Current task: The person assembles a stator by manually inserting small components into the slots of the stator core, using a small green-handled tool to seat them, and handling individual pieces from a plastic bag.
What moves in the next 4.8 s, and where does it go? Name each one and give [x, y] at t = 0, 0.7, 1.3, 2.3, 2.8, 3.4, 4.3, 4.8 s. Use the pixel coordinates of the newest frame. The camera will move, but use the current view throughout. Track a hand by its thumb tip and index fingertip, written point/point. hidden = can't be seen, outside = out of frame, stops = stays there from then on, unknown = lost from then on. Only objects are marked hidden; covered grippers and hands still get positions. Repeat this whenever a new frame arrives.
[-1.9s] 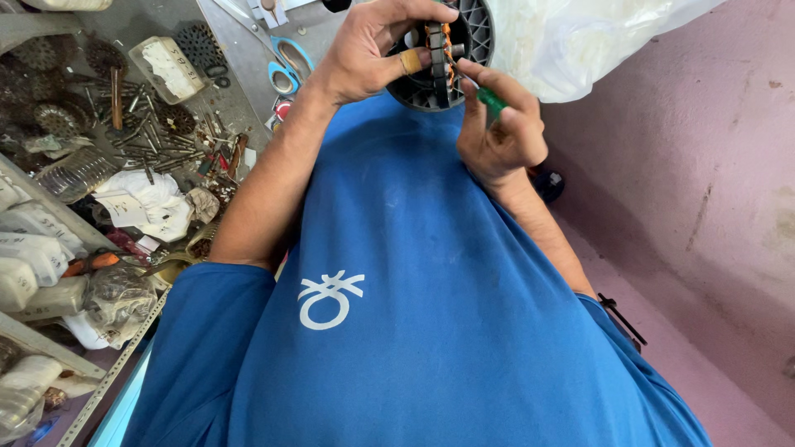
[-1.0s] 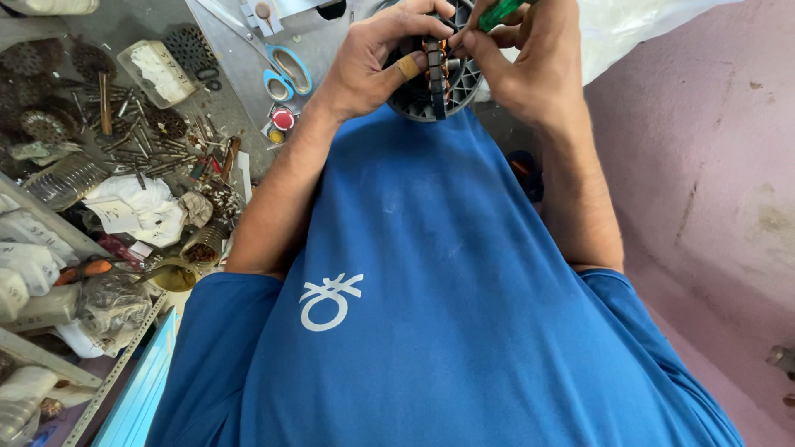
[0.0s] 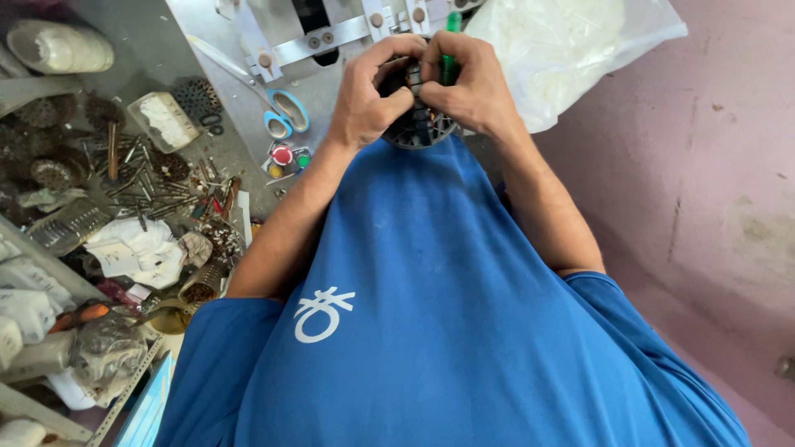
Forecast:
stator core with copper windings: [420, 106] [423, 90] [427, 97] [410, 58] [410, 58] [410, 58] [432, 76] [429, 77]
green-handled screwdriver: [450, 50] [553, 70] [545, 70] [519, 117] [485, 118] [492, 119] [484, 101] [475, 103]
small white slot insert: hidden hidden hidden [468, 100] [445, 109] [442, 118] [445, 81] [442, 76]
left hand: [405, 89]/[424, 53] [401, 88]/[418, 40] [404, 87]/[419, 38] [463, 108]/[460, 90] [433, 114]/[429, 101] [435, 126]/[432, 111] [417, 94]/[443, 38] [427, 91]/[435, 52]
right hand: [425, 86]/[434, 78] [535, 67]/[537, 47] [532, 63]/[528, 56] [474, 105]/[482, 89] [456, 110]/[457, 101] [453, 116]/[453, 106] [452, 89]/[456, 75] [445, 84]/[453, 76]

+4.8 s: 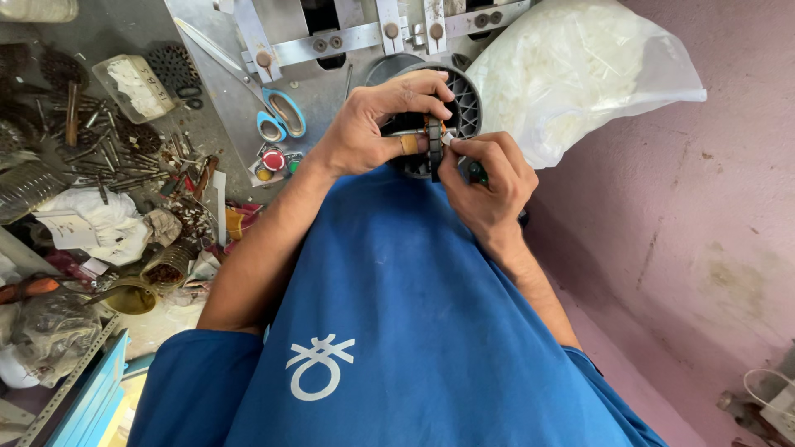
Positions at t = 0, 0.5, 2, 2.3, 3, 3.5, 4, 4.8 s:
stator core with copper windings: [435, 143] [432, 143] [418, 150] [422, 154] [421, 136] [418, 148] [410, 137] [428, 135]
green-handled screwdriver: [477, 173] [466, 165] [482, 126] [471, 129] [565, 323] [542, 229] [528, 175] [528, 174]
left hand: [429, 148]/[444, 116] [426, 141]/[441, 117] [422, 158]/[435, 120] [417, 158]/[435, 124] [432, 173]/[434, 91] [436, 185]/[441, 89] [434, 187]/[441, 87] [438, 178]/[452, 92]
right hand: [449, 146]/[459, 143] [449, 145]/[447, 134] [443, 143]/[452, 132] [443, 144]/[449, 132] [527, 324]/[527, 297] [488, 408]/[467, 435] [539, 168]/[566, 137] [491, 167]/[585, 154]

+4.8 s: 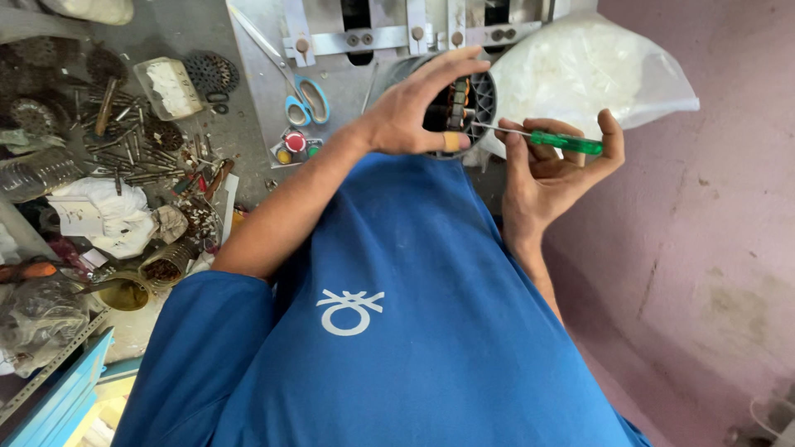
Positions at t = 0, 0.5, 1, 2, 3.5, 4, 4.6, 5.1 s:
stator core with copper windings: [458, 103] [464, 117] [469, 125] [470, 124] [485, 82] [485, 82] hidden hidden
green-handled screwdriver: [549, 139] [522, 157] [525, 124] [522, 120] [559, 122] [571, 131] [591, 87] [561, 103]
small white slot insert: hidden hidden hidden hidden hidden hidden [556, 74] [522, 80]
left hand: [463, 148]/[484, 64] [448, 116]/[491, 77] [458, 124]/[487, 95] [465, 117]/[497, 84] [503, 188]/[525, 182] [494, 186]/[515, 180] [518, 113]/[532, 90] [522, 91]/[521, 78]
right hand: [515, 133]/[603, 120] [492, 144]/[552, 147] [502, 121]/[543, 128] [504, 116]/[541, 105] [551, 127]/[546, 102] [563, 117]/[561, 109] [559, 79]/[563, 75] [526, 85]/[531, 70]

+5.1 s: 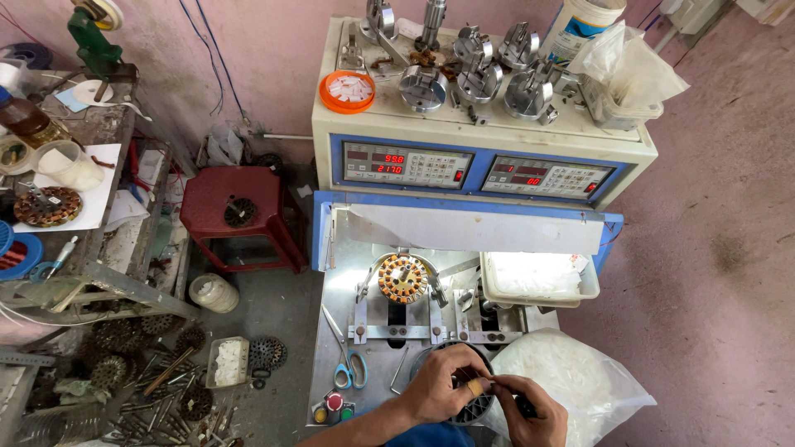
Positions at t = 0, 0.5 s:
green-handled screwdriver: [524, 405] [508, 408]

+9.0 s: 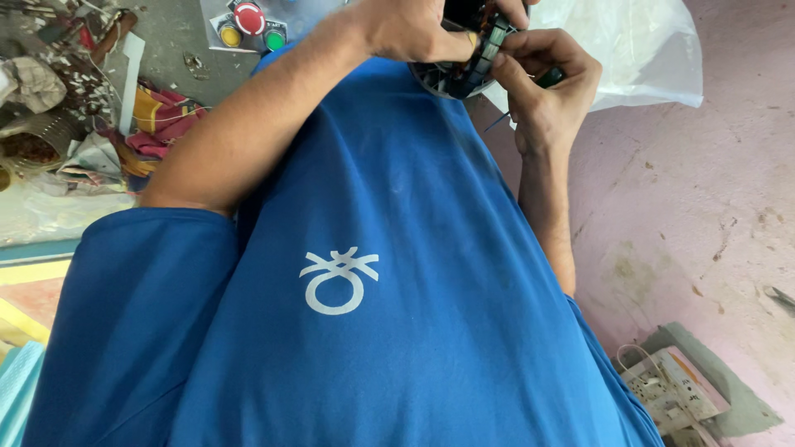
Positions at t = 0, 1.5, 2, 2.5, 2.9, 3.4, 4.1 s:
stator core with copper windings: hidden [494, 64] [497, 69] [502, 74] [513, 65] [528, 60] [512, 40]
green-handled screwdriver: [540, 84] [535, 127] [587, 131] [577, 87] [626, 82] [625, 42] [546, 431]
right hand: [499, 55]/[510, 44] [522, 102]/[534, 146] [562, 104]/[608, 147] [555, 82]/[602, 94] [592, 63]/[675, 67] [594, 37]/[649, 20] outside

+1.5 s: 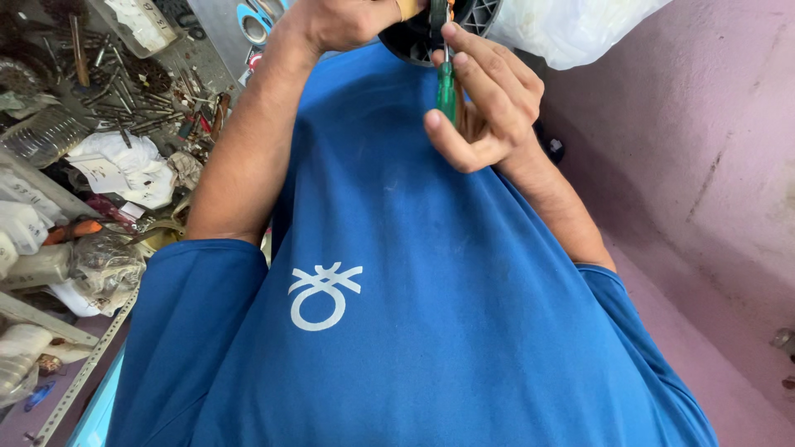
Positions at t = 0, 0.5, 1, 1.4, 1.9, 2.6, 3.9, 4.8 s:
stator core with copper windings: [440, 15] [440, 20] [439, 25] [434, 16] [434, 7] outside outside outside
green-handled screwdriver: [446, 84] [529, 52] [492, 9] outside outside [429, 434] outside [649, 5]
right hand: [434, 59]/[435, 111] [492, 34]/[557, 61] [475, 12]/[512, 7] outside outside outside outside outside

